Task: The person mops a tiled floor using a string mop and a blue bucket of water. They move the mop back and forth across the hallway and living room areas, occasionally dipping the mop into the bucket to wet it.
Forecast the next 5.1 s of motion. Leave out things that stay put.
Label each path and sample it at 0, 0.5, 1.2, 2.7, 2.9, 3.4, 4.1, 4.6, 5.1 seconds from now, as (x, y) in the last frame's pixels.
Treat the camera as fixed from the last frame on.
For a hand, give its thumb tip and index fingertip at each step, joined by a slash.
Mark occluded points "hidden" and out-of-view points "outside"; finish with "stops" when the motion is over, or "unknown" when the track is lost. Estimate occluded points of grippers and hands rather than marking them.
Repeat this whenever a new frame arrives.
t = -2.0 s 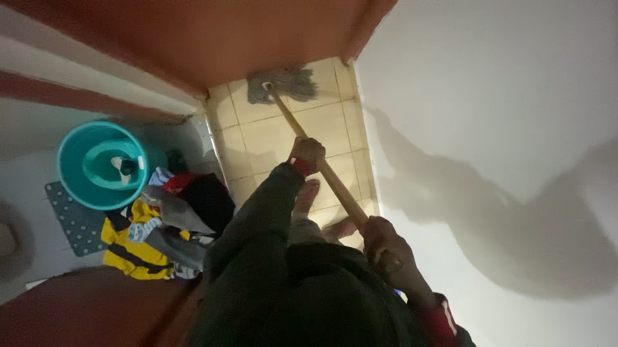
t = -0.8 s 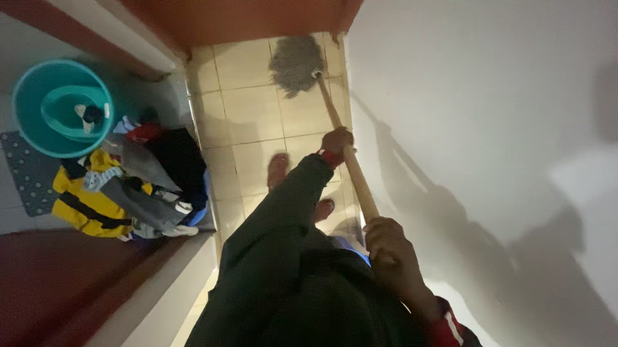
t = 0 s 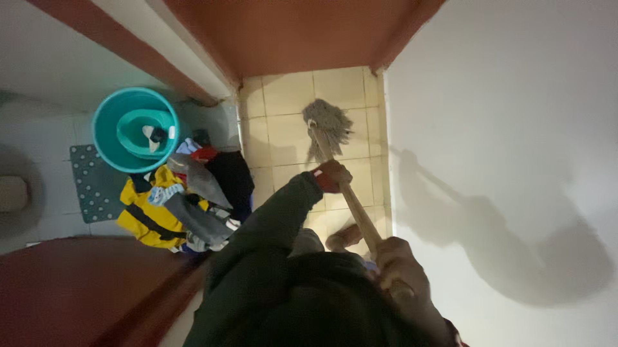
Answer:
string mop with wooden handle: (330, 166) (286, 170) (366, 224) (287, 243) (315, 269) (385, 296) (298, 300) (272, 317) outside
left hand: (346, 187)/(342, 182) (320, 188)/(316, 188) (383, 229)/(376, 227) (328, 238)/(320, 241) (351, 257)/(345, 257) (405, 292)/(399, 285) (333, 279)/(327, 277) (311, 297)/(304, 295) (367, 328)/(361, 325)
right hand: (398, 286)/(384, 285) (347, 260)/(355, 258) outside outside outside outside outside outside outside

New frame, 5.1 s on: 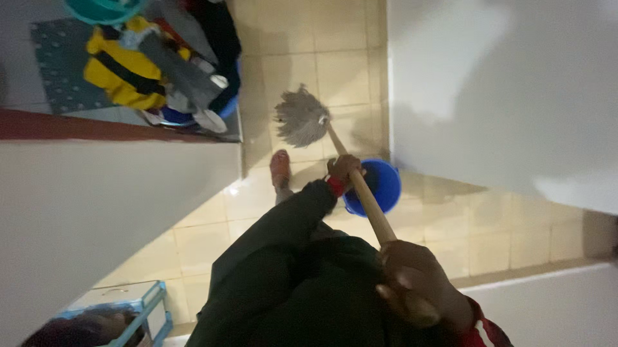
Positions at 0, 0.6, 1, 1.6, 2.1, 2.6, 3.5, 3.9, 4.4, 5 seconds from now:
string mop with wooden handle: (343, 153) (360, 196) (300, 240) (286, 273) (363, 296) (341, 331) (310, 327) (315, 299) (330, 243) (349, 205)
left hand: (365, 171)/(359, 168) (372, 211)/(375, 206) (312, 220)/(310, 212) (327, 250)/(323, 245) (384, 271)/(380, 266) (342, 285)/(335, 278) (321, 330)/(309, 321) (324, 302)/(312, 294) (335, 250)/(326, 243) (354, 210)/(345, 206)
right hand: (374, 284)/(399, 274) (393, 331)/(415, 340) outside outside outside outside outside (359, 326)/(344, 305) (413, 230)/(412, 220) (398, 180)/(398, 176)

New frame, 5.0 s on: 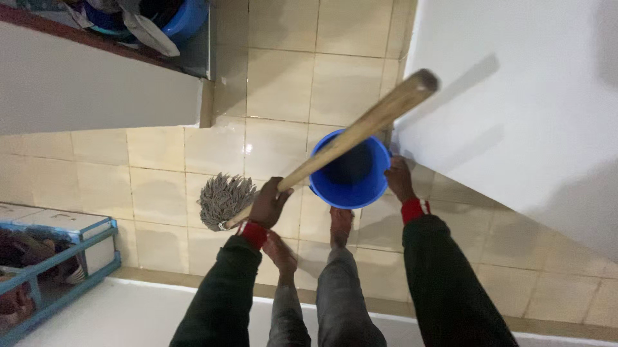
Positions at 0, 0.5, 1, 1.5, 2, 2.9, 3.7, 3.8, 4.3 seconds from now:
string mop with wooden handle: (288, 182) (297, 188) (296, 194) (251, 207) (165, 253) outside outside outside outside
blue plastic bucket: (350, 169) (350, 169) (352, 169) (342, 173) (304, 220) (132, 289) (80, 298) (75, 297) (82, 286)
left hand: (291, 190)/(283, 182) (299, 195)/(293, 185) (299, 201)/(292, 190) (256, 213)/(248, 207) (174, 263)/(162, 256) outside outside outside outside
right hand: (380, 167)/(380, 161) (363, 142)/(364, 130) (385, 168)/(385, 166) (351, 178)/(349, 180) (296, 208)/(293, 211) (78, 321)/(98, 309) (26, 333)/(39, 325) (30, 333)/(35, 326) (53, 316)/(52, 312)

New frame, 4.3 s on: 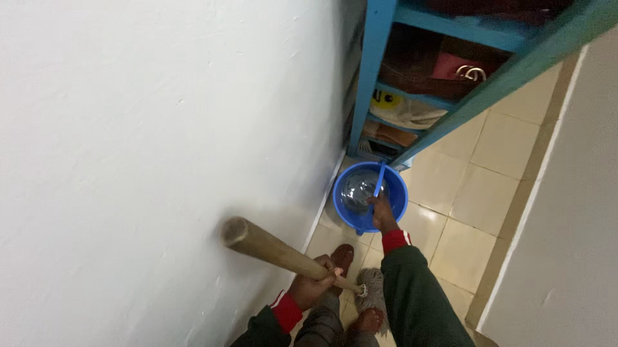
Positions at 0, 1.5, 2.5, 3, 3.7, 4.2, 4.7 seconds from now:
string mop with wooden handle: (315, 271) (360, 308) outside outside outside outside outside
blue plastic bucket: (370, 197) (360, 187) stops
left hand: (340, 272)/(332, 278) (378, 320)/(371, 323) outside outside outside outside outside
right hand: (364, 194)/(365, 186) outside/(404, 312) outside outside outside outside outside

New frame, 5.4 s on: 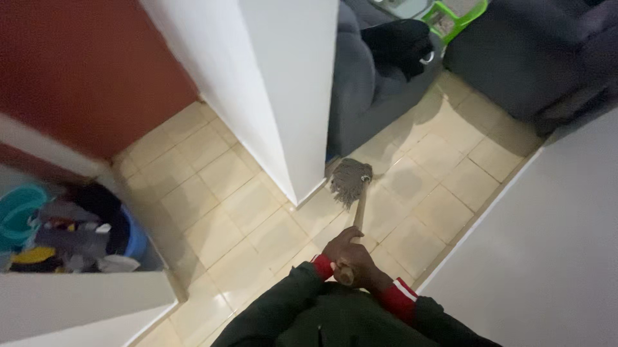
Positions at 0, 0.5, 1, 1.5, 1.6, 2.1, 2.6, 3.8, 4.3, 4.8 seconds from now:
string mop with wooden handle: (357, 224) (393, 202) (388, 169) (402, 140) (408, 135) (449, 118) (459, 106) (526, 101) (521, 94) (511, 60)
left hand: (359, 249)/(362, 234) (389, 235)/(396, 215) (402, 207)/(393, 207) (405, 175)/(397, 174) (408, 170)/(402, 167) (442, 156)/(437, 151) (450, 143)/(448, 139) (510, 140)/(506, 138) (498, 126)/(498, 125) (496, 92)/(491, 93)
right hand: (334, 267)/(339, 267) (382, 236)/(387, 236) (383, 192)/(395, 193) (382, 159)/(390, 161) (387, 157)/(394, 158) (456, 136)/(461, 137) (470, 134)/(473, 124) (552, 72)/(564, 70) (557, 76)/(568, 76) (552, 57)/(554, 54)

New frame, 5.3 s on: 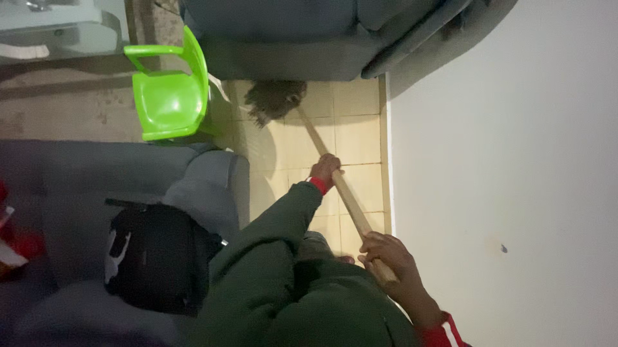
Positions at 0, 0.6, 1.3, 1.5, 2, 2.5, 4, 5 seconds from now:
string mop with wooden handle: (332, 172) (347, 188) (286, 158) (291, 171) (276, 157) (289, 160) (351, 177) (351, 180)
left hand: (343, 172)/(338, 170) (358, 199)/(356, 194) (299, 157)/(295, 157) (309, 171)/(303, 175) (292, 155)/(288, 158) (306, 160)/(300, 164) (356, 191)/(353, 188) (356, 183)/(349, 186)
right hand: (360, 262)/(364, 260) (394, 254)/(405, 259) (332, 214)/(337, 208) (346, 224)/(354, 221) (317, 224)/(322, 220) (347, 215)/(353, 213) (401, 242)/(406, 250) (408, 262)/(420, 269)

